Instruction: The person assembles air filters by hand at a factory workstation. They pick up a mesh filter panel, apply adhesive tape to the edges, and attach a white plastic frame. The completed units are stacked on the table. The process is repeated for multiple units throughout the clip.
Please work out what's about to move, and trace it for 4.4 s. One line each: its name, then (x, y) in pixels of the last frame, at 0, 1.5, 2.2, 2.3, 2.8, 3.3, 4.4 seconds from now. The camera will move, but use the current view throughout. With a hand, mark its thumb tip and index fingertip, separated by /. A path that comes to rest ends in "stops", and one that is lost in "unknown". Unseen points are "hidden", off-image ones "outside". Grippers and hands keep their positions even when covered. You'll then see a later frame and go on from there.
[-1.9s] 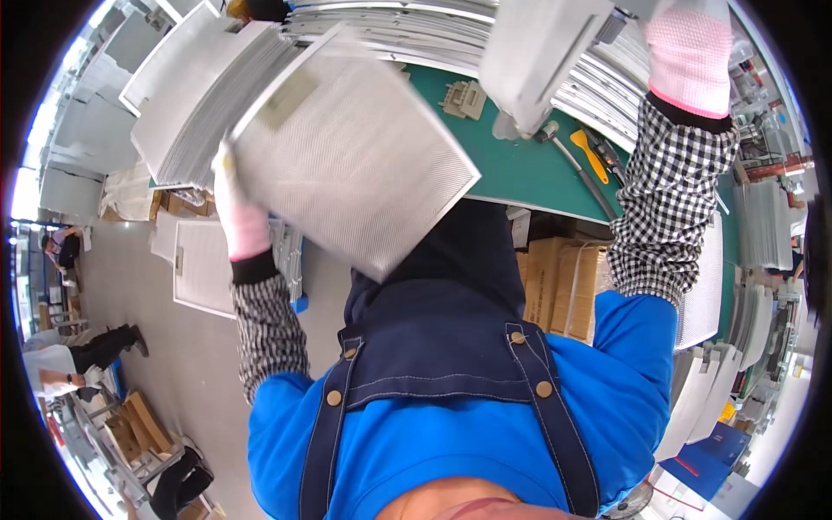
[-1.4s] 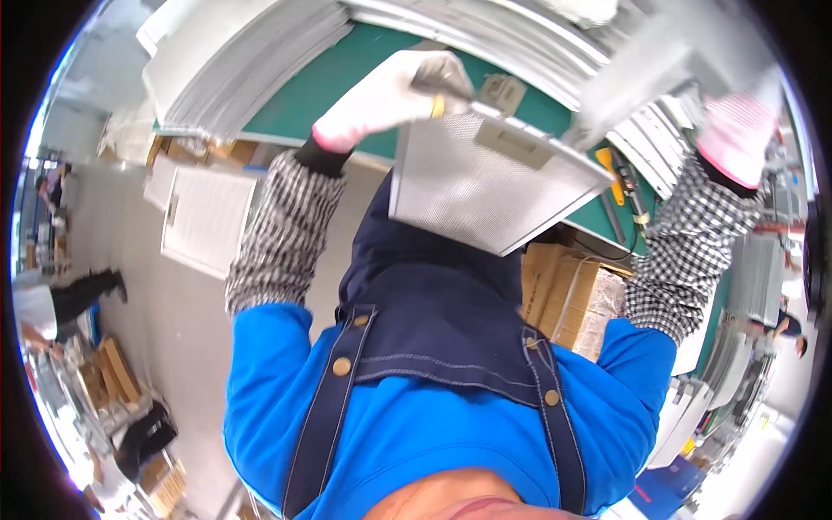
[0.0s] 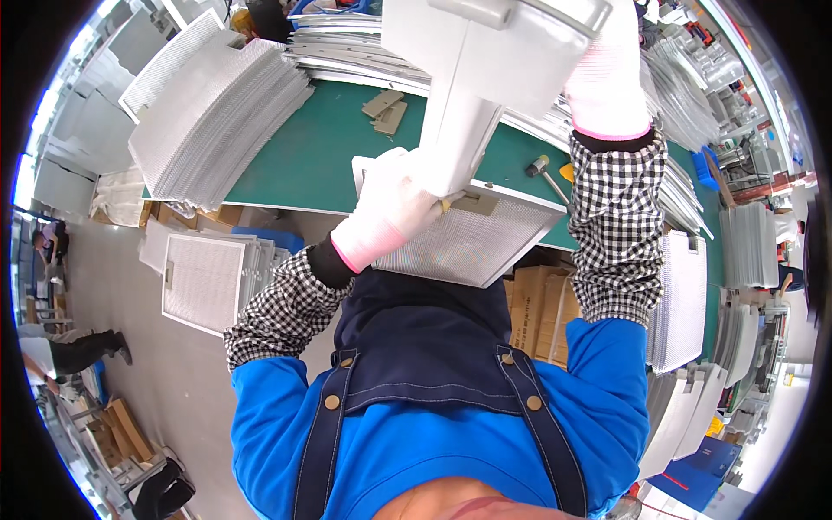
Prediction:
framed mesh filter panel: (458, 237) (443, 259) (442, 258) (446, 259) (452, 236) (483, 239) (462, 227)
orange power screwdriver with grey feeder: (507, 45) (577, 111) (576, 115) (569, 120) (524, 25) (557, 23) hidden
left hand: (446, 194)/(444, 172) (451, 227)/(459, 207) (455, 225)/(450, 210) (454, 225)/(454, 208) (450, 196)/(460, 167) (460, 190)/(462, 182) (460, 153)/(466, 146)

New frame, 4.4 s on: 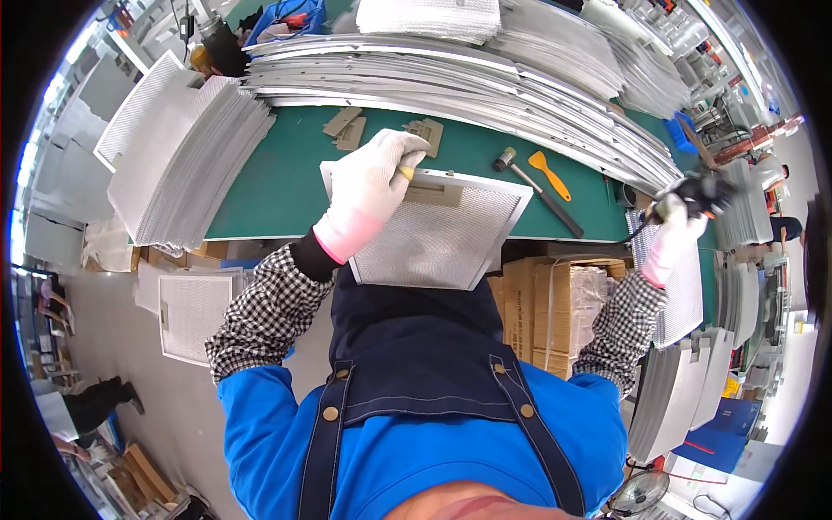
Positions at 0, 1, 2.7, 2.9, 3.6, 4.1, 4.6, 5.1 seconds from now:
framed mesh filter panel: (426, 227) (413, 240) (418, 237) (426, 245) (434, 255) (410, 196) (256, 180) (200, 315)
black corded electric screwdriver: (689, 199) (476, 108) (395, 80) (394, 92) (389, 108) (581, 159) (574, 180) (580, 187)
left hand: (417, 155)/(421, 147) (389, 183)/(381, 177) (418, 181)/(405, 175) (423, 204)/(409, 188) (423, 230)/(411, 214) (330, 220)/(334, 215) (178, 236)/(179, 226) (179, 363)/(185, 364)
right hand: (665, 192)/(678, 174) (464, 126)/(465, 107) (342, 33)/(350, 53) (343, 29)/(356, 60) (391, 49)/(375, 85) (601, 169)/(613, 156) (579, 188)/(590, 169) (592, 178)/(604, 159)

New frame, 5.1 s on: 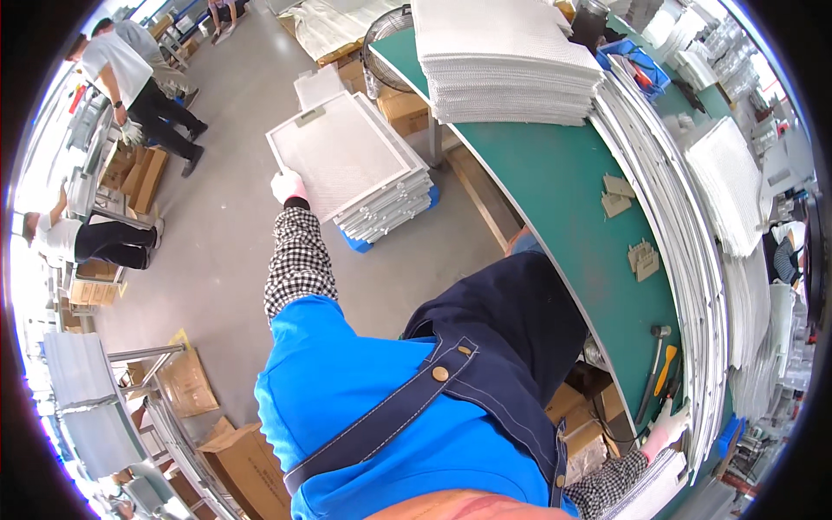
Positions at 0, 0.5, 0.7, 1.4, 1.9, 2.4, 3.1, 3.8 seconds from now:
framed mesh filter panel: (341, 156) (371, 149) stops
bundle of notched mesh sheets: (744, 266) (744, 266) (744, 266) (744, 266) (745, 277) (731, 277) (746, 275) (753, 278)
left hand: (284, 164)/(286, 170) (331, 68)/(312, 58) (534, 27)/(541, 9) (569, 42)/(579, 22) (696, 339)/(710, 342) (709, 360)/(707, 359) (763, 309)/(750, 303) (764, 301)/(752, 295)
right hand: (670, 402)/(689, 400) (704, 392)/(714, 390) (732, 361)/(737, 359) (755, 355)/(750, 368) (746, 338)/(765, 335) (745, 340)/(752, 329) (749, 343)/(760, 319) (749, 342)/(761, 324)

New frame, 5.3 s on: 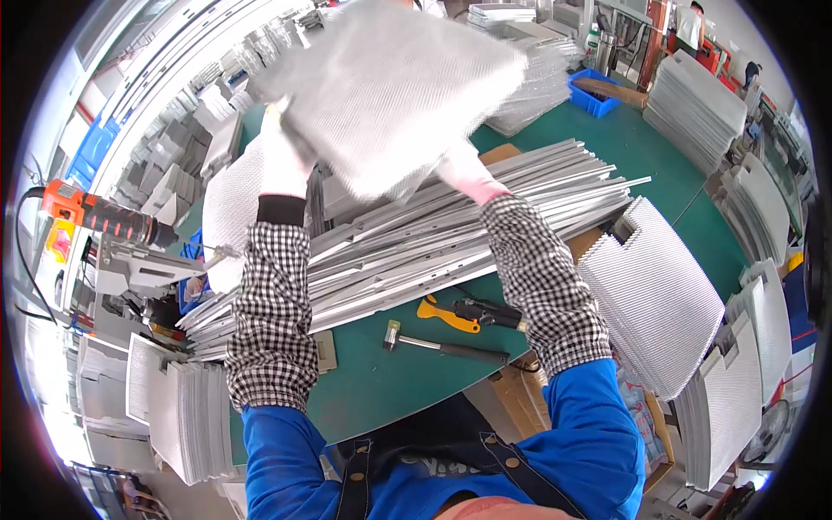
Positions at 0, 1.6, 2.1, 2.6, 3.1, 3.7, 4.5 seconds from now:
bundle of notched mesh sheets: (387, 94) (170, 411) stops
thin notched mesh sheet: hidden (466, 83) (501, 119) (452, 302) (361, 421) (354, 414) (356, 413)
thin notched mesh sheet: hidden hidden (172, 404) (141, 411) (347, 406) (348, 408) (356, 413)
left hand: (296, 89)/(302, 79) (171, 428)/(164, 414) (179, 355)/(170, 342) (89, 454)/(82, 413) (239, 362)/(269, 334) (241, 375)/(275, 342) (265, 372)/(293, 343)
right hand: (438, 152)/(442, 129) (533, 105)/(521, 83) (599, 222)/(599, 175) (527, 328)/(520, 284) (407, 393)/(400, 370) (414, 384)/(410, 365) (281, 159)/(290, 130)

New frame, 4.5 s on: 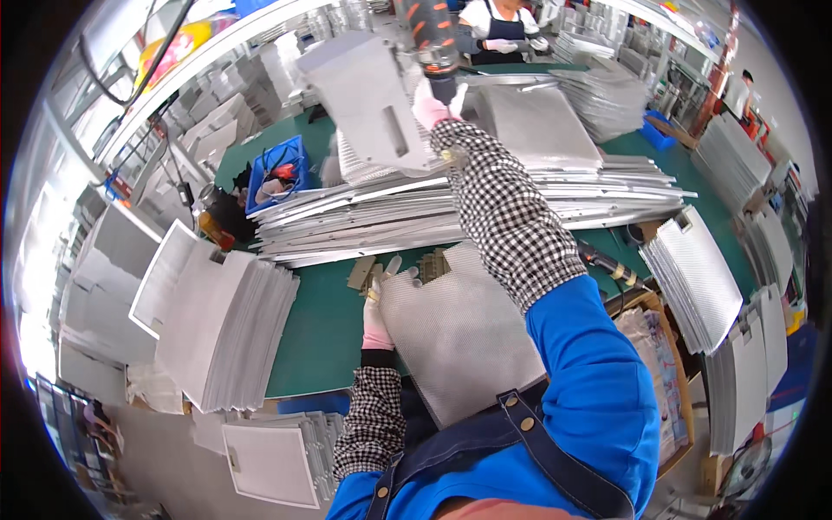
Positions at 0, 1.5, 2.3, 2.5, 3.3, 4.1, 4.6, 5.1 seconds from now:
thin notched mesh sheet: (462, 335) (460, 330) (457, 330) (464, 328) (462, 331) (469, 309) (467, 320) (463, 310)
thin notched mesh sheet: (462, 335) (460, 330) (457, 330) (464, 328) (462, 331) (469, 309) (467, 320) (463, 310)
corrugated silver mesh sheet: (383, 146) (383, 136) (386, 104) (412, 100) (409, 121) hidden hidden hidden
left hand: (375, 279)/(401, 261) (377, 280)/(401, 265) (372, 285)/(395, 269) (389, 268)/(416, 252) (379, 277)/(404, 261) (402, 255)/(418, 246) (397, 260)/(416, 251) (400, 255)/(419, 245)
right hand: (416, 101)/(429, 81) (424, 88)/(427, 75) (409, 80)/(419, 72) (460, 79)/(464, 73) (458, 92)/(463, 67) (409, 104)/(409, 104) (395, 109)/(394, 108) (380, 110)/(378, 108)

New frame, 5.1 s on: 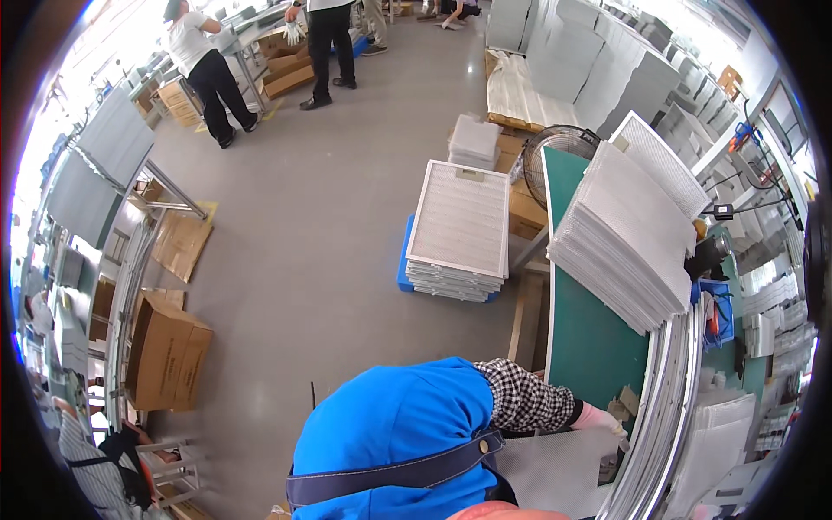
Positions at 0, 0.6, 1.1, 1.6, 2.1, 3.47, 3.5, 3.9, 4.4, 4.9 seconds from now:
corrugated silver mesh sheet: hidden hidden outside outside outside (550, 480) (549, 480) (547, 474) stops
thin translucent mesh sheet: hidden hidden hidden hidden hidden outside outside outside outside (534, 474)
left hand: (626, 438)/(623, 453) (612, 445)/(619, 453) (621, 427)/(616, 444) (623, 424)/(618, 439) (628, 418)/(621, 438) (636, 418)/(629, 436) (636, 417)/(629, 435) (634, 419)/(622, 443) (634, 411)/(622, 436) (637, 401)/(631, 433)
right hand: (728, 436)/(730, 432) (733, 477)/(737, 472) unknown

